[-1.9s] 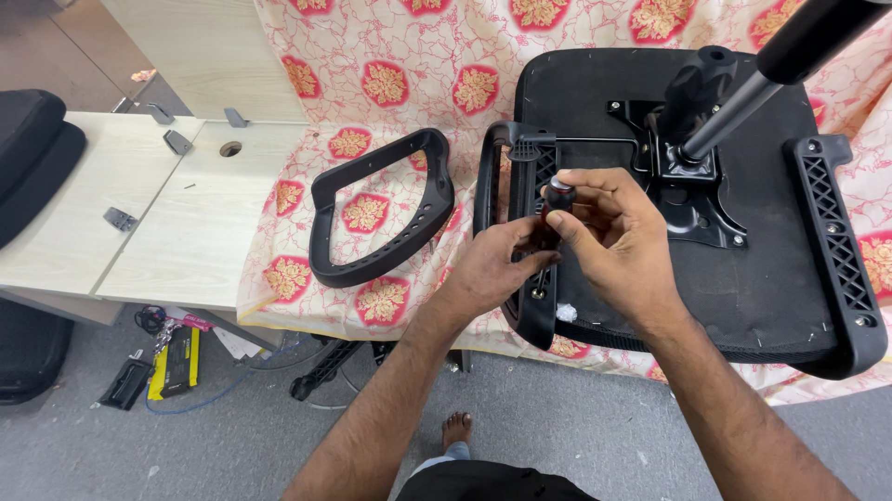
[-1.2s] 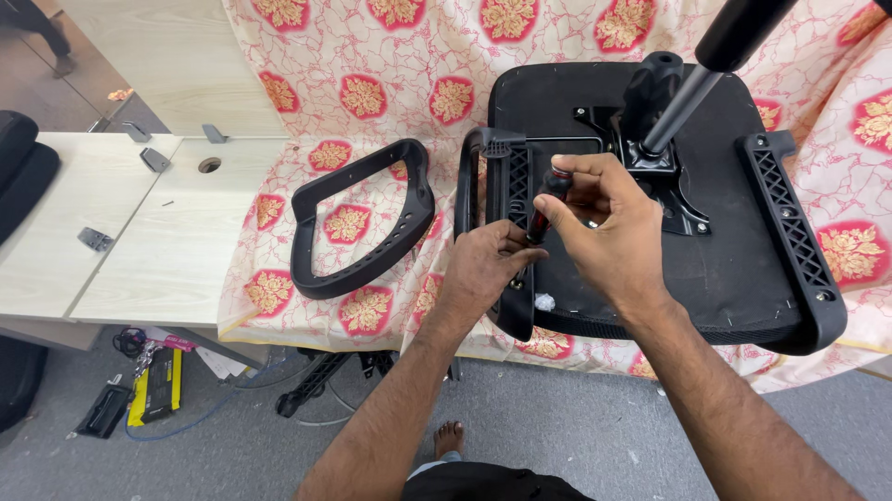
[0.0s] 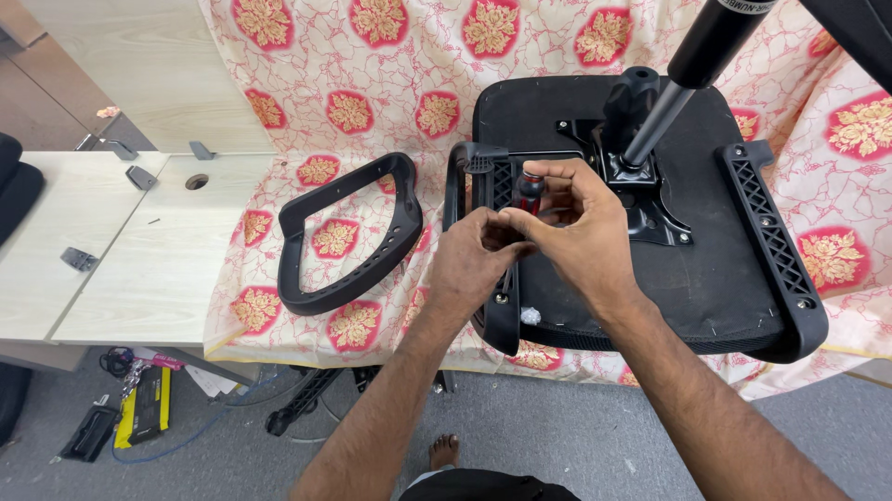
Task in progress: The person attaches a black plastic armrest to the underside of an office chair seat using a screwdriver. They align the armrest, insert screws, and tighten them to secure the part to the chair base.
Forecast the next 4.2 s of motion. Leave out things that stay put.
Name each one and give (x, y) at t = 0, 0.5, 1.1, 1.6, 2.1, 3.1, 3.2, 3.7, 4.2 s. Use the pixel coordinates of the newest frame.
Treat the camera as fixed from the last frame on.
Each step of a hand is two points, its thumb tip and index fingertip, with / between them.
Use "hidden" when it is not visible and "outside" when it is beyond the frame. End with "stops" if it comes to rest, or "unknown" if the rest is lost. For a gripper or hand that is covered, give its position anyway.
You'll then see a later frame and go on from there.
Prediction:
left hand: (531, 248)/(515, 233) (526, 242)/(525, 226) (527, 242)/(525, 224) (537, 243)/(511, 226) (540, 242)/(508, 232) (532, 239)/(519, 216) (532, 242)/(527, 215) (530, 249)/(513, 226) (528, 249)/(540, 232)
right hand: (510, 215)/(529, 170) (522, 214)/(528, 174) (525, 211)/(531, 169) (518, 210)/(526, 172) (511, 212)/(526, 170) (521, 207)/(534, 173) (532, 209)/(541, 175) (515, 213)/(529, 178) (501, 222)/(531, 183)

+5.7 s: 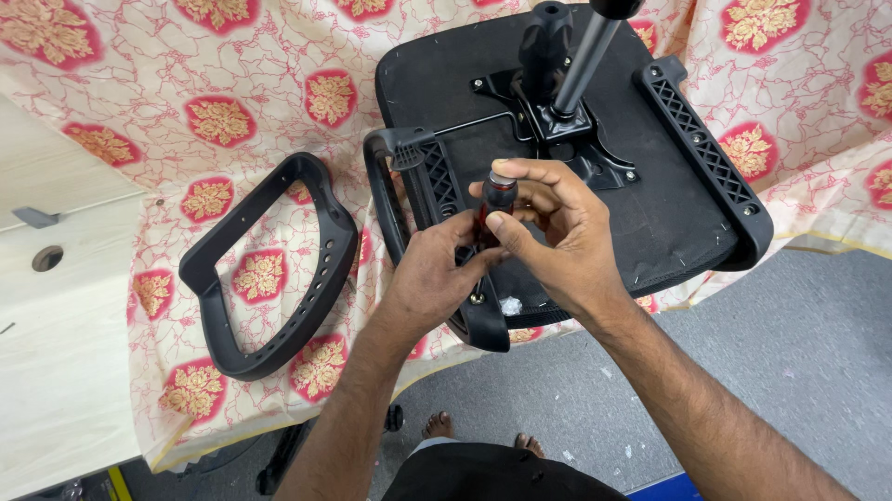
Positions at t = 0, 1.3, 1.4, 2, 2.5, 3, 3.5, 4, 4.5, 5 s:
red and black screwdriver: (492, 213) (486, 202) (486, 205) (489, 205) (495, 200) (490, 196) (498, 198) (511, 215) (515, 224) (516, 233)
left hand: (507, 253)/(505, 232) (505, 234)/(485, 204) (504, 238)/(484, 203) (506, 238)/(484, 213) (511, 231)/(489, 210) (504, 226)/(481, 217) (512, 229)/(486, 216) (507, 241)/(492, 204) (516, 251)/(509, 220) (515, 257)/(513, 229)
right hand: (496, 220)/(499, 172) (488, 209)/(479, 160) (489, 210)/(480, 161) (494, 217)/(482, 169) (496, 211)/(488, 164) (483, 208)/(483, 156) (494, 209)/(492, 151) (523, 220)/(511, 169) (511, 242)/(512, 191) (510, 254)/(508, 201)

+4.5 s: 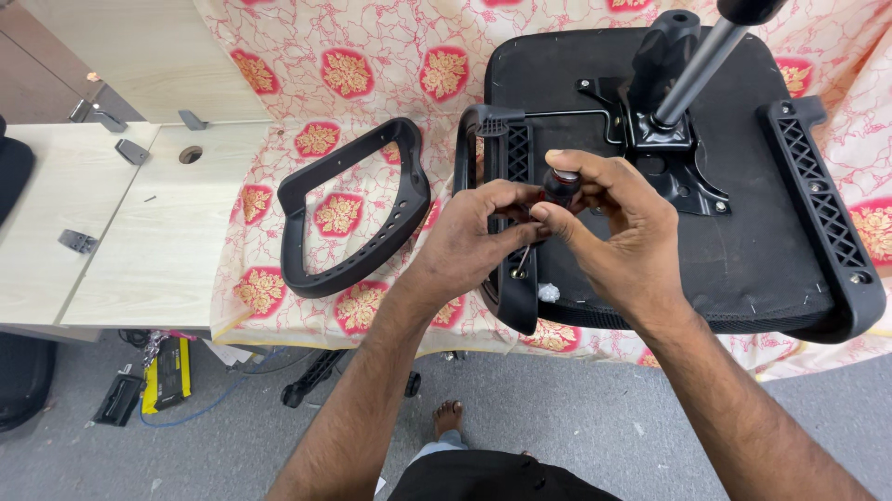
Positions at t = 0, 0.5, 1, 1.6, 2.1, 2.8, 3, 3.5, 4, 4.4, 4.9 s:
red and black screwdriver: (552, 202) (549, 209) (543, 206) (553, 209) (544, 207) (536, 197) (539, 199) (543, 196) (522, 187) (527, 182) (527, 181)
left hand: (547, 230)/(550, 200) (543, 234)/(551, 209) (546, 235)/(552, 210) (552, 237)/(552, 208) (555, 234)/(536, 212) (550, 221)/(538, 192) (545, 224)/(530, 200) (543, 223)/(529, 198) (544, 225)/(519, 205) (540, 214)/(538, 186) (539, 203)/(522, 183)
right hand: (540, 215)/(554, 164) (536, 225)/(546, 172) (540, 217)/(540, 157) (557, 217)/(557, 158) (521, 224)/(540, 153) (535, 209)/(538, 147) (522, 223)/(538, 156) (519, 213)/(539, 154) (527, 202)/(528, 140) (529, 195)/(532, 137) (518, 194)/(526, 140)

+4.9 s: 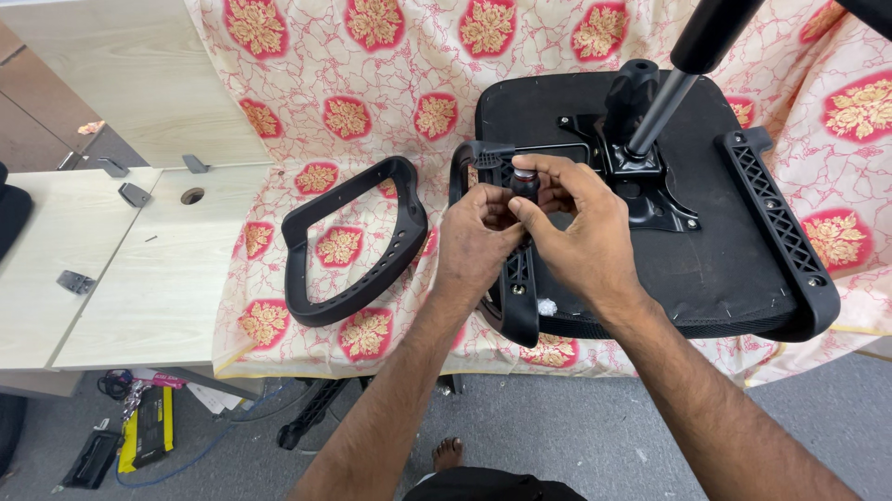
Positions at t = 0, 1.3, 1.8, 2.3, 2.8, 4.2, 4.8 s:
red and black screwdriver: (523, 196) (538, 198) (534, 202) (538, 202) (537, 201) (544, 201) (537, 193)
left hand: (533, 216)/(517, 200) (539, 216)/(537, 186) (541, 224)/(529, 187) (550, 221)/(542, 189) (553, 218)/(535, 181) (548, 220)/(546, 185) (544, 208)/(533, 174)
right hand: (517, 206)/(522, 160) (543, 202)/(539, 151) (540, 208)/(535, 161) (535, 209)/(538, 164) (532, 212)/(539, 172) (553, 202)/(552, 156) (551, 193)/(541, 149)

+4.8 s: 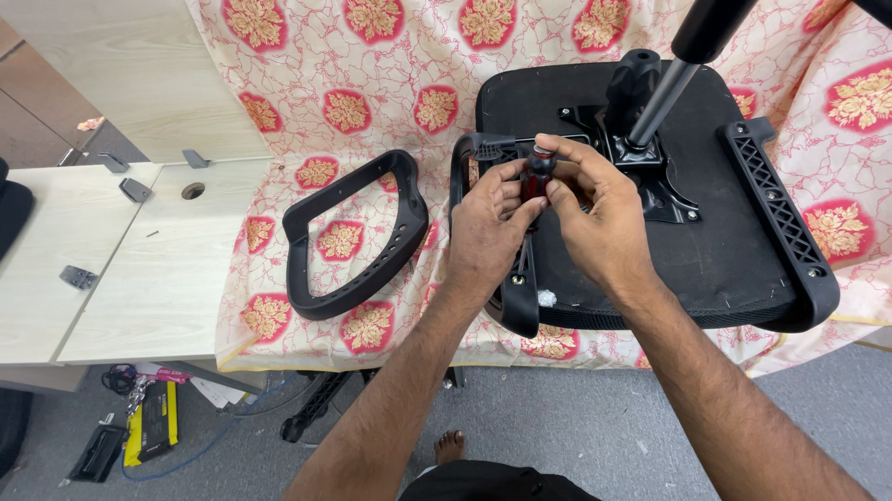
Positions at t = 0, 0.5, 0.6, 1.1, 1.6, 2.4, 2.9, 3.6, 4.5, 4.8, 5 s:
red and black screwdriver: (535, 185) (529, 182) (533, 180) (534, 183) (535, 194) (528, 192) (543, 210) (563, 199) (539, 266) stops
black plastic armrest: (516, 273) (516, 273) (516, 273) (516, 273) (516, 273) (516, 273) (516, 273) (486, 223) (470, 216) stops
left hand: (543, 200)/(532, 166) (547, 201)/(528, 165) (541, 201)/(529, 163) (546, 203)/(527, 170) (540, 206)/(533, 177) (538, 214)/(531, 168) (528, 252)/(493, 210) (529, 288)/(506, 297) (488, 245)/(507, 266) (485, 247)/(501, 263) (496, 247)/(504, 266)
right hand: (550, 185)/(539, 140) (537, 189)/(530, 146) (543, 187)/(534, 142) (534, 192)/(531, 150) (516, 196)/(529, 160) (525, 195)/(525, 148) (543, 199)/(551, 150) (563, 191)/(579, 143) (499, 283)/(530, 268) (497, 281)/(523, 259) (499, 283)/(524, 259)

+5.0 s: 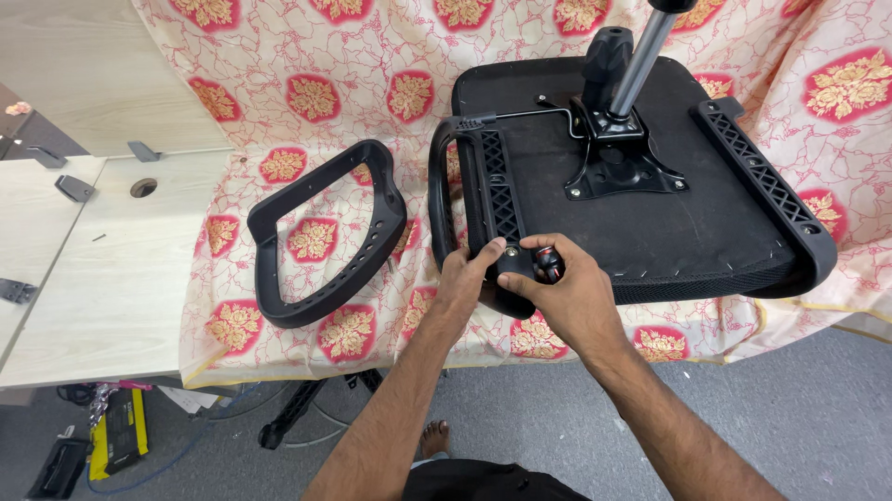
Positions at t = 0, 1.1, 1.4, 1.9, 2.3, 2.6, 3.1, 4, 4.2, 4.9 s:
red and black screwdriver: (548, 263) (547, 245) (553, 249) (585, 174) (577, 194) (569, 202) (551, 193) (562, 196) (562, 201) (554, 195)
black plastic armrest: (489, 214) (495, 193) (501, 193) (511, 207) (513, 217) stops
left hand: (494, 242)/(501, 260) (503, 262)/(502, 267) (504, 259)/(503, 256) (537, 284)/(483, 253) (534, 285)/(503, 261) (533, 284)/(505, 267) (534, 284)/(503, 263) (535, 283)/(506, 264) (534, 285)/(509, 271) (536, 286)/(511, 271)
right hand: (503, 282)/(526, 254) (518, 273)/(530, 253) (519, 269)/(539, 244) (568, 175)/(575, 125) (577, 183)/(592, 123) (566, 195)/(578, 140) (551, 193)/(556, 135) (550, 193)/(562, 142) (551, 195)/(568, 142) (552, 199)/(555, 132)

